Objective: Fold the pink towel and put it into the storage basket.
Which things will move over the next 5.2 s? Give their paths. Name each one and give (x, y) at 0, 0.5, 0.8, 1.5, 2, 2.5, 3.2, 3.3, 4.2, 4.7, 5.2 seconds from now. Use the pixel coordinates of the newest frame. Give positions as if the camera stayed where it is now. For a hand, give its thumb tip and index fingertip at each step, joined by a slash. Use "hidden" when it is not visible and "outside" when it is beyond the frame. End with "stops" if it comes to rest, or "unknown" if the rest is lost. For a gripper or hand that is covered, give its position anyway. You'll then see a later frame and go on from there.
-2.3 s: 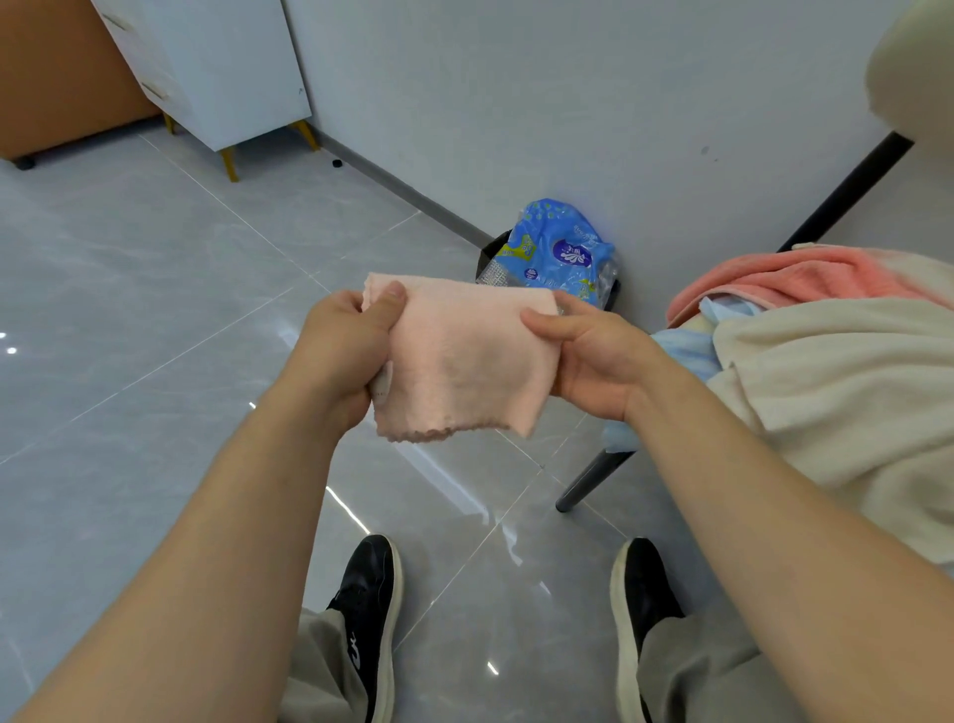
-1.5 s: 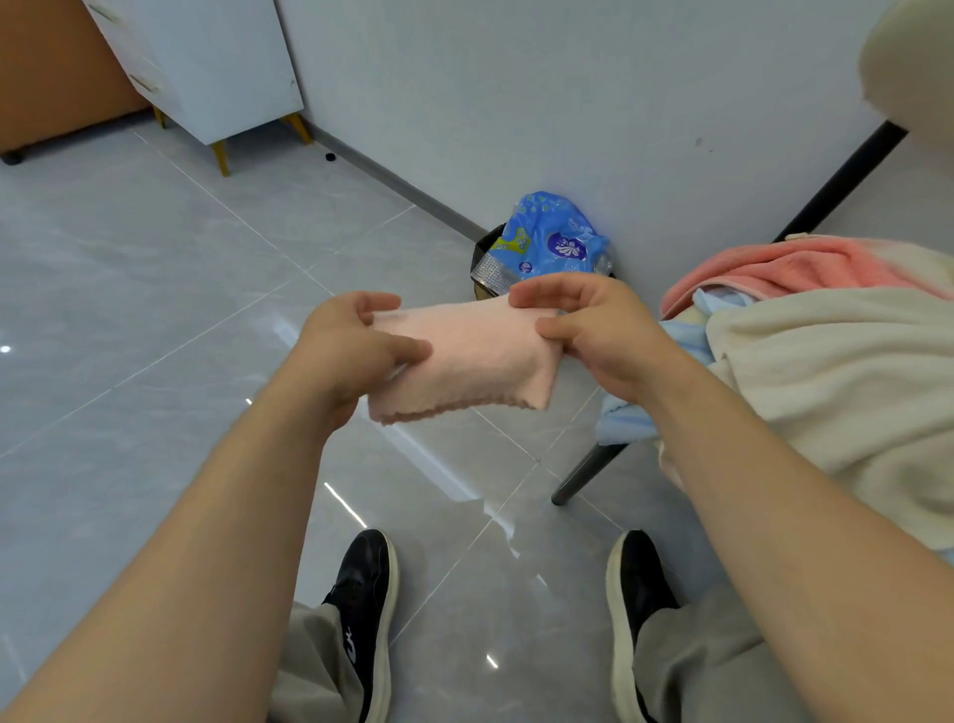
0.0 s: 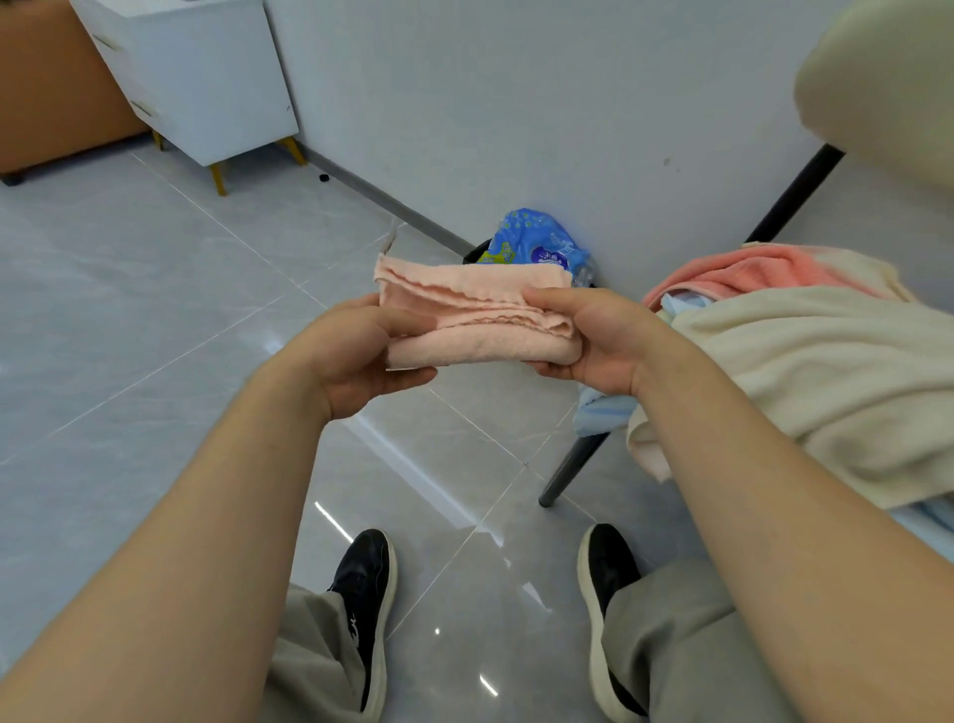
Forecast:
light pink towel: (477, 316) (588, 389) (637, 654) outside hidden hidden outside hidden outside outside outside
left hand: (432, 328)/(437, 306) (430, 494)/(488, 383) unknown
right hand: (518, 295)/(515, 299) (876, 439)/(739, 384) outside/(774, 536) outside unknown

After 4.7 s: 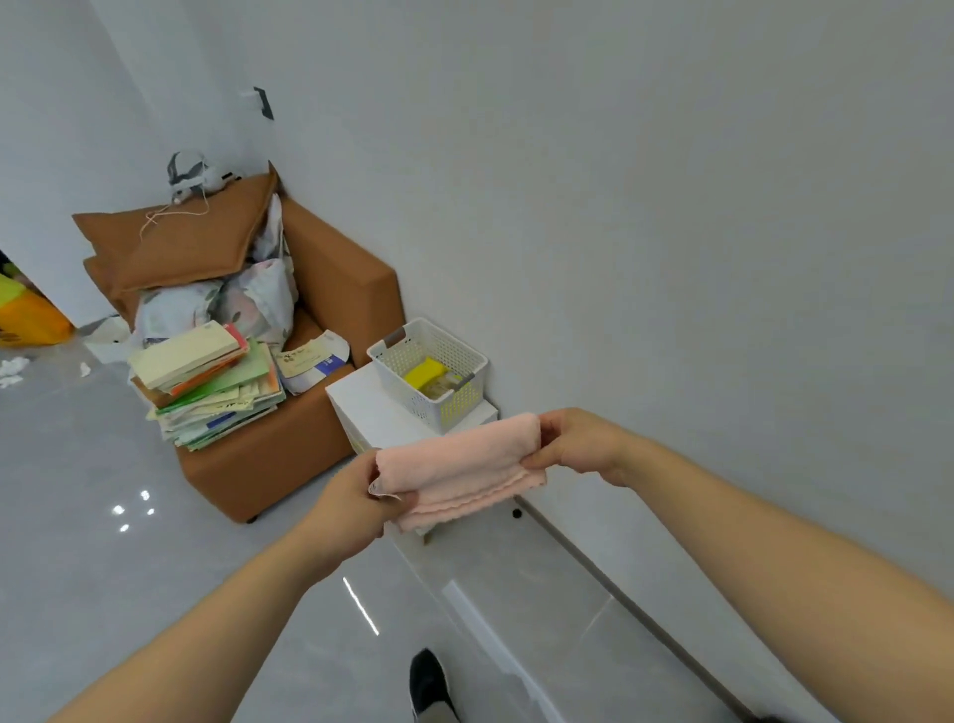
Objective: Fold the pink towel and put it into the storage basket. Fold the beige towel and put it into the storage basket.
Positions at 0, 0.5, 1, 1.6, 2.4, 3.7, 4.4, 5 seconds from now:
light pink towel: (461, 471) (404, 322) (402, 323) (410, 364) (403, 370) (419, 363) (419, 363) hidden
left hand: (410, 494)/(411, 470) (365, 335)/(366, 320) (383, 329)/(388, 335) (400, 375)/(402, 377) (408, 383)/(404, 373) (383, 316)/(394, 325) (470, 412)/(479, 427) outside
right hand: (529, 464)/(518, 450) (452, 318)/(440, 317) (422, 307)/(413, 309) (420, 349)/(423, 352) (416, 363)/(418, 356) (439, 329)/(436, 340) (498, 452)/(500, 450) outside

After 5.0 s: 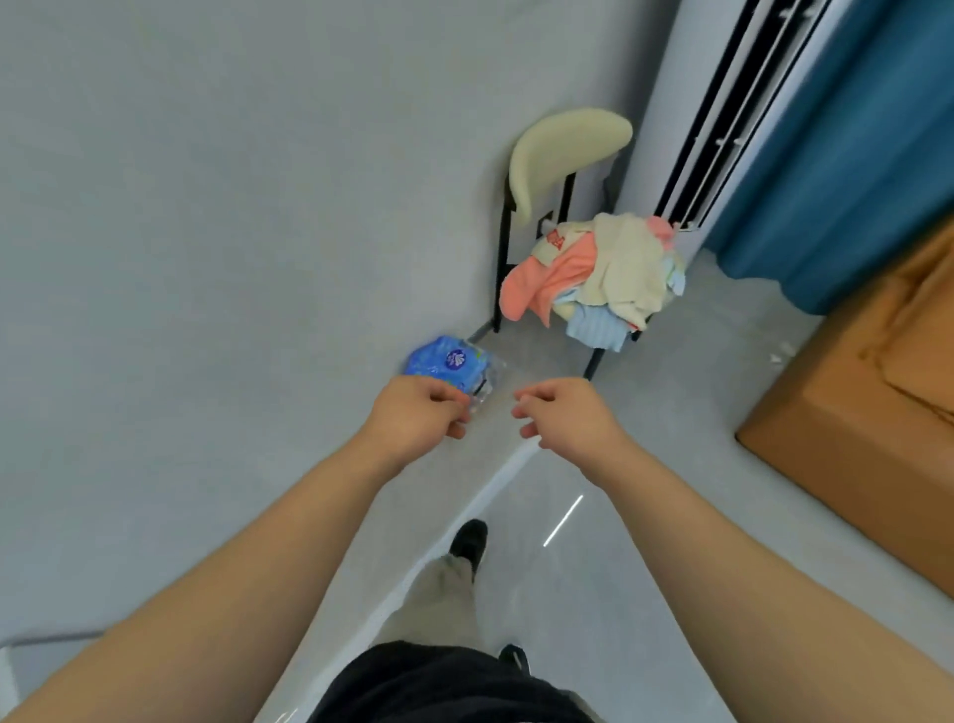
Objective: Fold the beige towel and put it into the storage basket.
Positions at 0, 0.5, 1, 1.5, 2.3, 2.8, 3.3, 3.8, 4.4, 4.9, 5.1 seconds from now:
beige towel with red lettering: (625, 265) (625, 265) (625, 265) (625, 265) (625, 265) (616, 259) (615, 256) (617, 253) (625, 236) (622, 250) (625, 248)
left hand: (456, 412)/(470, 411) (613, 233)/(622, 234) (658, 184)/(664, 181) (689, 185)/(689, 183) (695, 265)/(690, 262) (671, 271)/(669, 278) (663, 272)/(665, 268) (664, 268)/(662, 268) (696, 229)/(694, 224) (683, 244)/(667, 242) (672, 252)/(672, 237)
right hand: (525, 402)/(511, 404) (694, 230)/(689, 243) (692, 176)/(677, 180) (684, 187)/(678, 186) (688, 227)/(688, 225) (670, 214)/(660, 213) (667, 227)/(667, 225) (669, 224)/(668, 225) (660, 230)/(647, 222) (658, 221)/(649, 220) (677, 228)/(674, 225)

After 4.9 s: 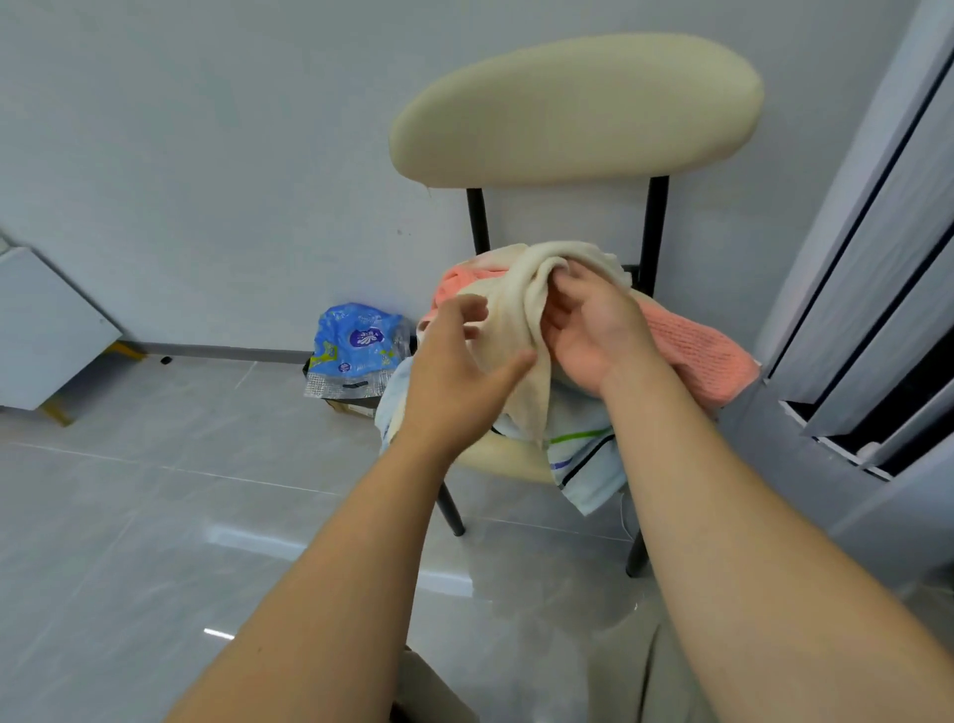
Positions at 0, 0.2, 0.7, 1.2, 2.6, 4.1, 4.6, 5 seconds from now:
beige towel with red lettering: (514, 313) (488, 299) (467, 337) (438, 342) (326, 526) (327, 431) (329, 541) (291, 504)
left hand: (531, 350)/(489, 309) (495, 347)/(507, 308) (435, 292)/(464, 295) (380, 310)/(406, 320) (69, 539)/(104, 519) unknown
right hand: (552, 272)/(534, 259) (514, 286)/(495, 267) (523, 277)/(510, 254) (510, 280)/(491, 294) (405, 366)/(420, 377) unknown

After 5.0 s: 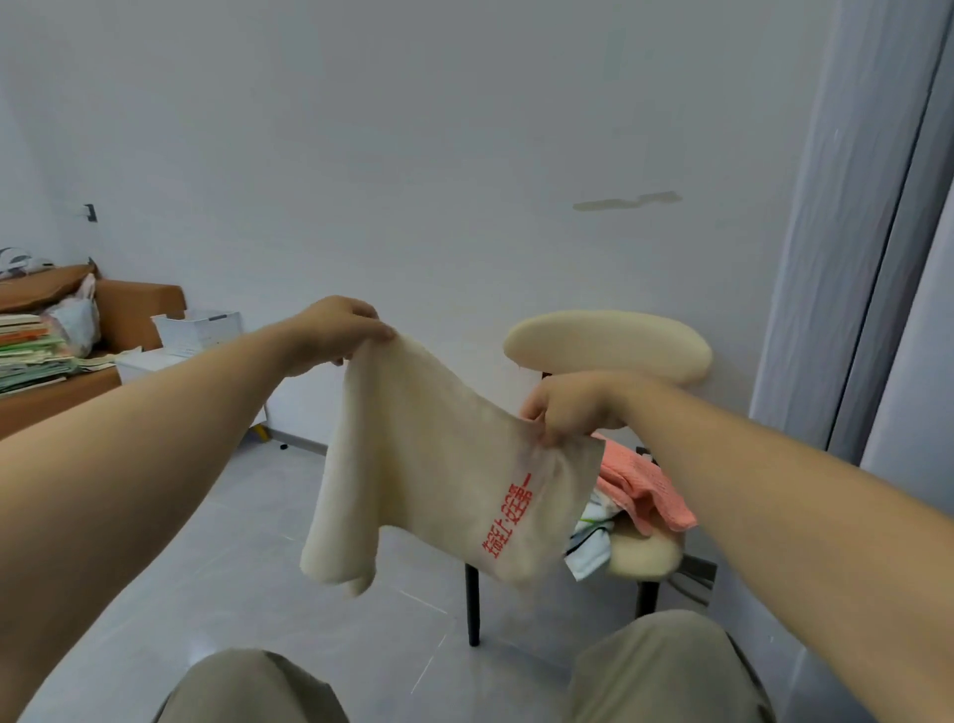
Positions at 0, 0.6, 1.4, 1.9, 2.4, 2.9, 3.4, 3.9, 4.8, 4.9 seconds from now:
beige towel with red lettering: (440, 462) (407, 489) (399, 501) (417, 528) (426, 533) (393, 520) (399, 506) (357, 486) (351, 506) (348, 499)
left hand: (390, 330)/(383, 345) (390, 336)/(411, 339) (390, 420)/(375, 385) (362, 445)/(363, 441) (402, 447)/(419, 451) (366, 399)/(364, 424) (379, 413)/(384, 417) (363, 436)/(364, 436) (352, 449)/(352, 449) (349, 448)/(350, 447)
right hand: (552, 446)/(523, 453) (403, 457)/(435, 428) (457, 470)/(459, 466) (429, 405)/(436, 420) (436, 440)/(421, 422) (415, 414)/(419, 424) (398, 428)/(389, 427) (360, 444)/(374, 442) (347, 466)/(356, 445) (344, 464)/(347, 455)

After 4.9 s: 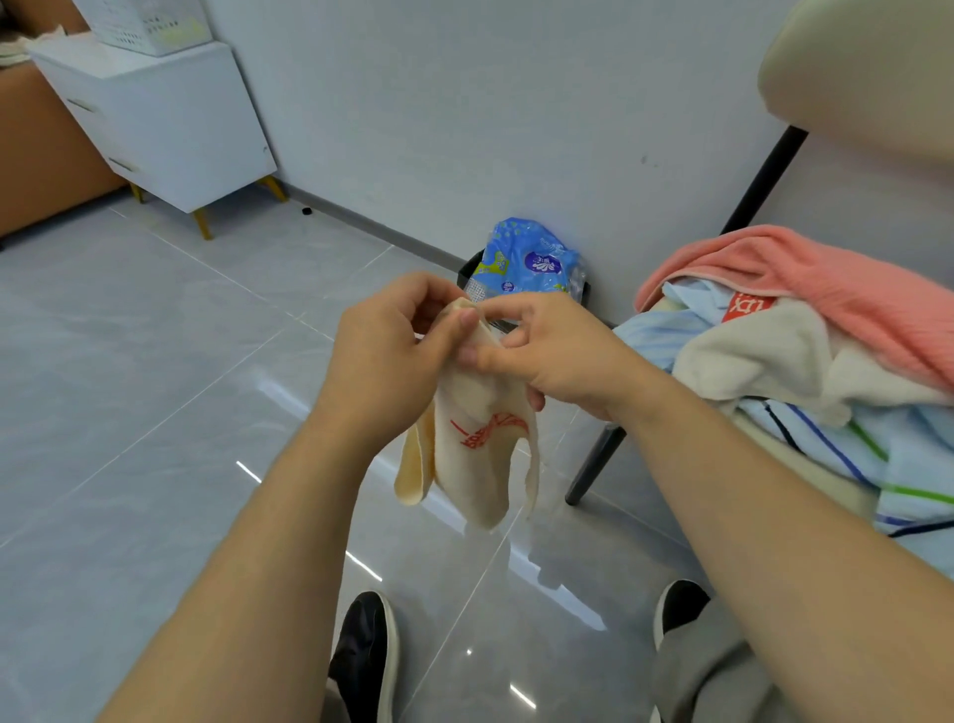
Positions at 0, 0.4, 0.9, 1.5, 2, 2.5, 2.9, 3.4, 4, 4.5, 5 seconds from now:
beige towel with red lettering: (470, 425) (461, 429) (463, 420) (473, 396) (476, 402) (474, 446) (474, 437) (470, 443) (470, 426) (477, 452) (462, 437)
left hand: (465, 308)/(467, 304) (440, 281)/(429, 283) (403, 274)/(414, 268) (403, 289)/(412, 288) (395, 288)/(426, 280) (513, 384)/(505, 345) (471, 339)/(489, 336) (470, 342)/(477, 348) (500, 356)/(458, 346) (462, 361)/(496, 326) (463, 362)/(476, 360)
right hand: (455, 347)/(453, 316) (459, 381)/(464, 382) (488, 371)/(502, 373) (523, 339)/(527, 333) (510, 347)/(515, 348) (502, 355)/(501, 356) (493, 362)/(496, 362) (493, 370)/(496, 367) (489, 372)/(492, 365) (502, 377)/(507, 364) (502, 369)/(501, 361)

